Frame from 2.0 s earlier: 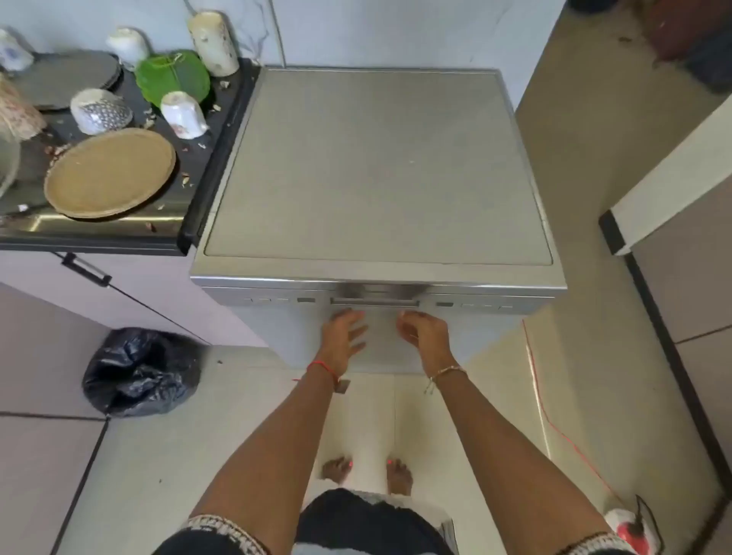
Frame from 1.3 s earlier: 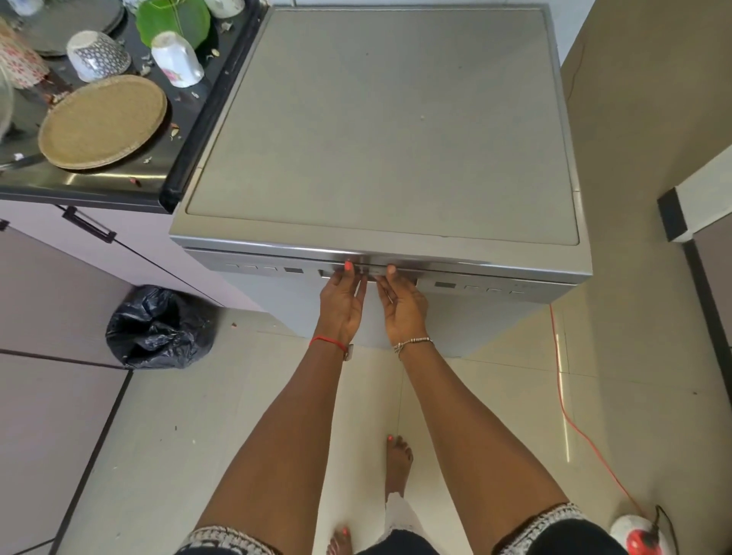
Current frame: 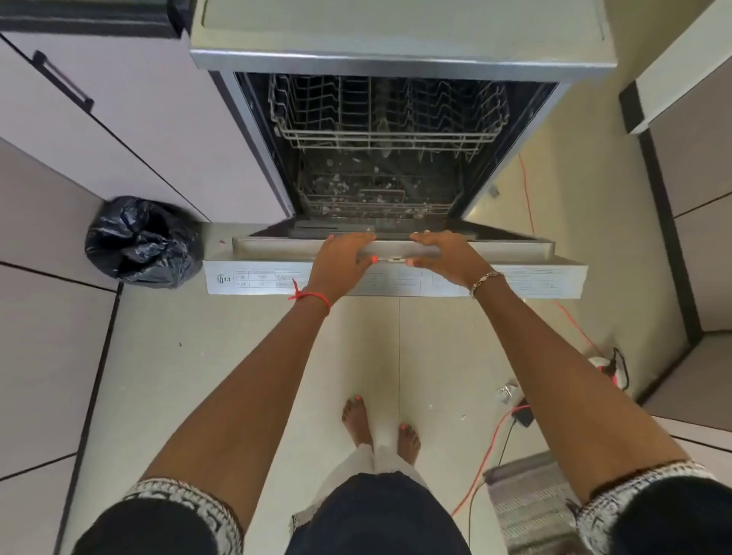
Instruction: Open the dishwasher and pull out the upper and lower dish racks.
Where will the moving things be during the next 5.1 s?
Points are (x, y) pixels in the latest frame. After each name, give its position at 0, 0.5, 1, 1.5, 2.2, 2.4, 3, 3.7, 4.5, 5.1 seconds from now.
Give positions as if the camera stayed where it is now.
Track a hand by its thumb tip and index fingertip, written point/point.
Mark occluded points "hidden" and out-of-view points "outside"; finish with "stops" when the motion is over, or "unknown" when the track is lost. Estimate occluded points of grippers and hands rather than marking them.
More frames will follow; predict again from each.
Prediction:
silver dishwasher door: (389, 243) (384, 303) (380, 317) (377, 324) (380, 315) stops
lower wire dish rack: (380, 189) (380, 189) (380, 189) (380, 189) (380, 189) (380, 189) (380, 189) (380, 189) (381, 187) (381, 249)
left hand: (374, 251)/(371, 229) (364, 374)/(368, 348) (340, 416)/(361, 399) (342, 426)/(361, 405) (358, 415)/(365, 389) (364, 404)/(367, 379) (378, 275)/(374, 268) (377, 210)/(375, 187) (369, 232)/(371, 229) (372, 319)/(373, 317)
right hand: (406, 262)/(412, 236) (408, 381)/(404, 347) (411, 415)/(394, 390) (402, 413)/(386, 400) (403, 438)/(392, 406) (393, 394)/(388, 373) (396, 283)/(399, 281) (392, 207)/(394, 194) (391, 232)/(385, 232) (392, 317)/(385, 316)

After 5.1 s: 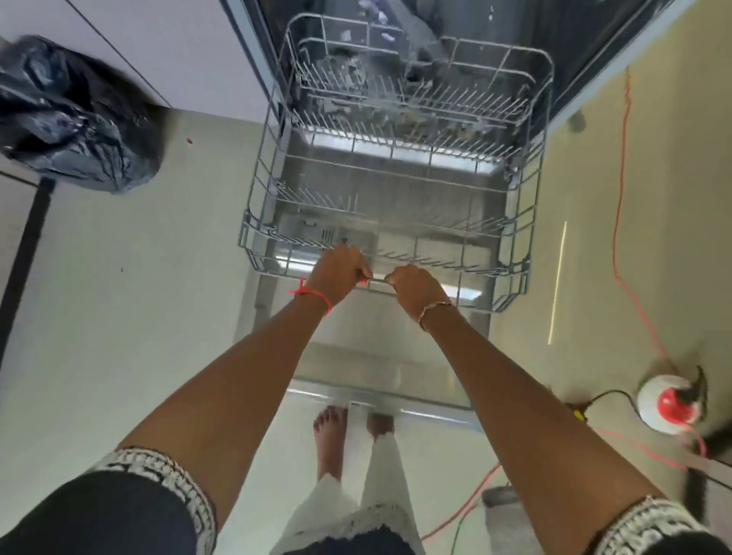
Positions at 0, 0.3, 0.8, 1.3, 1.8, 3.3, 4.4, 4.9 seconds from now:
lower wire dish rack: (400, 166) (391, 214) (380, 239) stops
upper wire dish rack: outside outside outside outside outside outside (425, 79) (425, 79)
left hand: (366, 275)/(369, 272) (354, 342)/(357, 337) (364, 361)/(363, 327) (352, 224)/(348, 182) outside (359, 179)/(375, 178) (304, 433)/(305, 340) outside
right hand: (400, 278)/(389, 274) (392, 344)/(378, 334) (378, 357)/(380, 336) (414, 209)/(419, 165) outside (496, 207)/(454, 184) (434, 437)/(426, 362) outside

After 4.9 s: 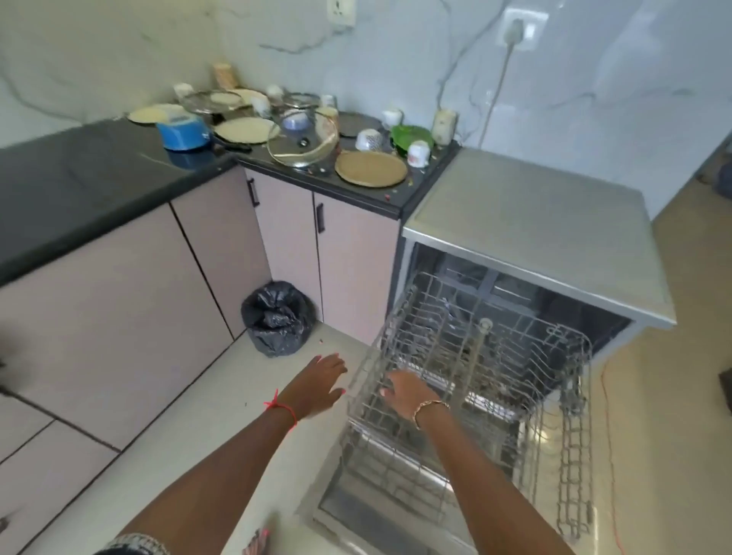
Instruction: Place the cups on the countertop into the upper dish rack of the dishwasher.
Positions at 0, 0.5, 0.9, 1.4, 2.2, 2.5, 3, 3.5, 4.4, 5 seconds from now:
red floral patterned mug: (327, 124) (327, 124) (327, 124) (327, 124) (327, 124) (324, 125) (324, 118) (322, 85) (321, 149) (311, 274)
left hand: (346, 382)/(349, 360) (258, 265)/(263, 259) (256, 225)/(262, 217) (264, 174)/(265, 168) (268, 147)/(274, 138) (267, 145)/(275, 139) (269, 150)/(275, 140) (262, 137)/(273, 140) (270, 172)/(269, 155) (275, 291)/(289, 267)
right hand: (384, 388)/(390, 385) (295, 269)/(305, 263) (286, 222)/(292, 226) (302, 153)/(305, 161) (317, 98)/(330, 95) (312, 114)/(331, 111) (316, 113)/(333, 107) (317, 83)/(330, 71) (316, 152)/(328, 137) (308, 279)/(326, 259)

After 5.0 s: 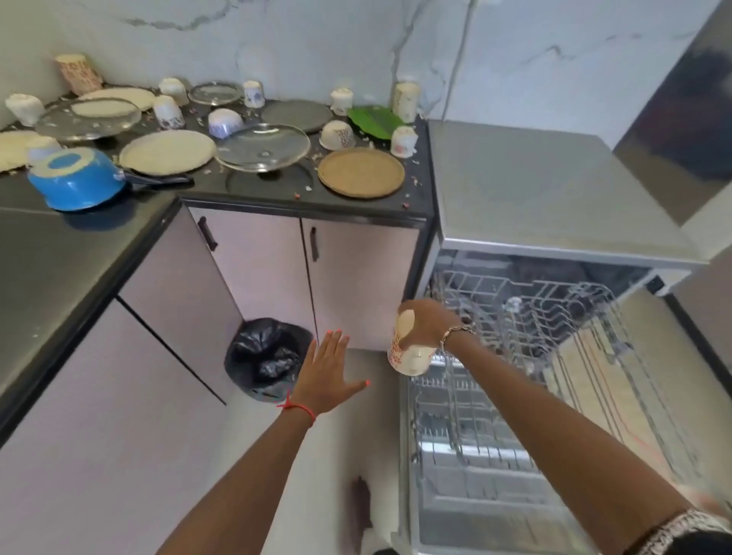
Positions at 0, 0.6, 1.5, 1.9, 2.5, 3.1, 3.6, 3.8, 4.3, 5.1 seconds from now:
red floral patterned mug: (411, 343) (497, 407) (469, 427) (476, 429) stops
cream mug with dark pattern: (405, 102) (405, 102) (405, 102) (405, 102) (405, 102) (405, 102) (405, 102) (405, 102) (401, 104) (403, 85)
left hand: (372, 380)/(346, 332) (464, 443)/(453, 388) (451, 464)/(455, 417) (412, 416)/(408, 396) (276, 289)/(272, 286) (301, 150)/(298, 150) (334, 106)/(330, 106) (339, 107)/(335, 105) (343, 128)/(337, 112) (345, 105)/(340, 93)
right hand: (399, 347)/(397, 311) (490, 417)/(500, 375) (468, 443)/(468, 401) (442, 371)/(443, 369) (318, 267)/(324, 276) (341, 130)/(346, 142) (383, 84)/(386, 95) (389, 79)/(392, 89) (390, 91)/(405, 81) (391, 77)/(405, 59)

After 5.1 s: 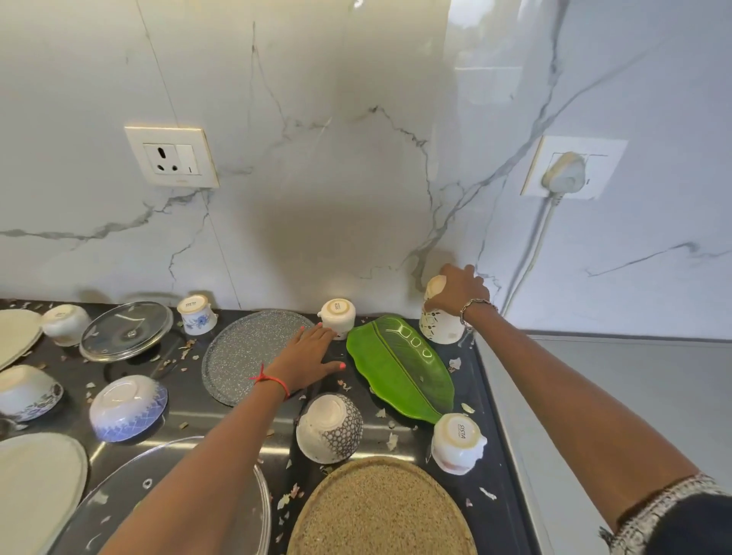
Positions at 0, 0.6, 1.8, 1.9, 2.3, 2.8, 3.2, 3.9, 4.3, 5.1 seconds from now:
cream mug with dark pattern: (441, 311) (451, 386) hidden hidden hidden outside outside outside outside hidden
left hand: (345, 361)/(336, 327) (331, 444)/(316, 386) unknown
right hand: (424, 309)/(442, 272) (425, 389)/(442, 321) unknown

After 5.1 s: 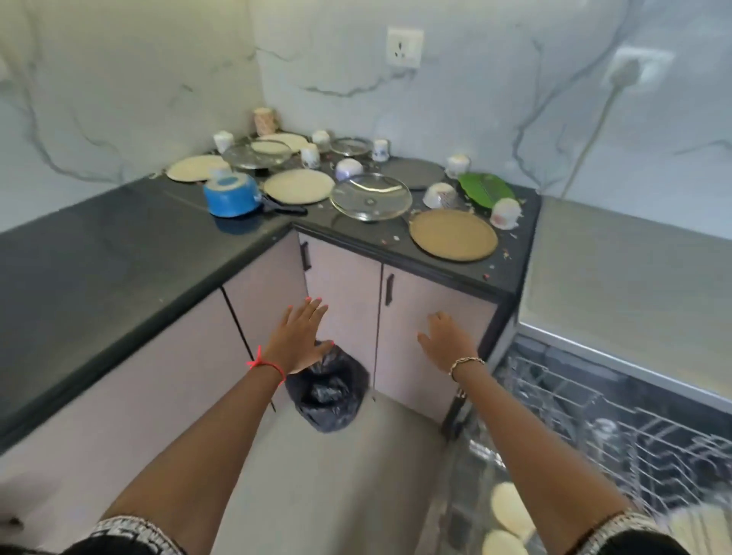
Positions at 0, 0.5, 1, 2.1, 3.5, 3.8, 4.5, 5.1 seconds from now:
red floral patterned mug: (265, 121) (265, 121) (265, 121) (265, 121) (262, 122) (259, 109) (272, 97) (290, 106)
left hand: (331, 336)/(324, 298) (254, 244)/(247, 217) (263, 184)/(254, 167) (232, 135)/(228, 130) (250, 156)/(250, 140) (250, 152)/(245, 139) (247, 112)/(237, 100) (265, 121)/(253, 101)
right hand: (421, 331)/(430, 322) (335, 231)/(348, 231) (319, 160)/(326, 164) (284, 117)/(289, 118) (256, 123)/(265, 110) (255, 113)/(261, 97) (266, 97)/(266, 82) (283, 106)/(288, 89)

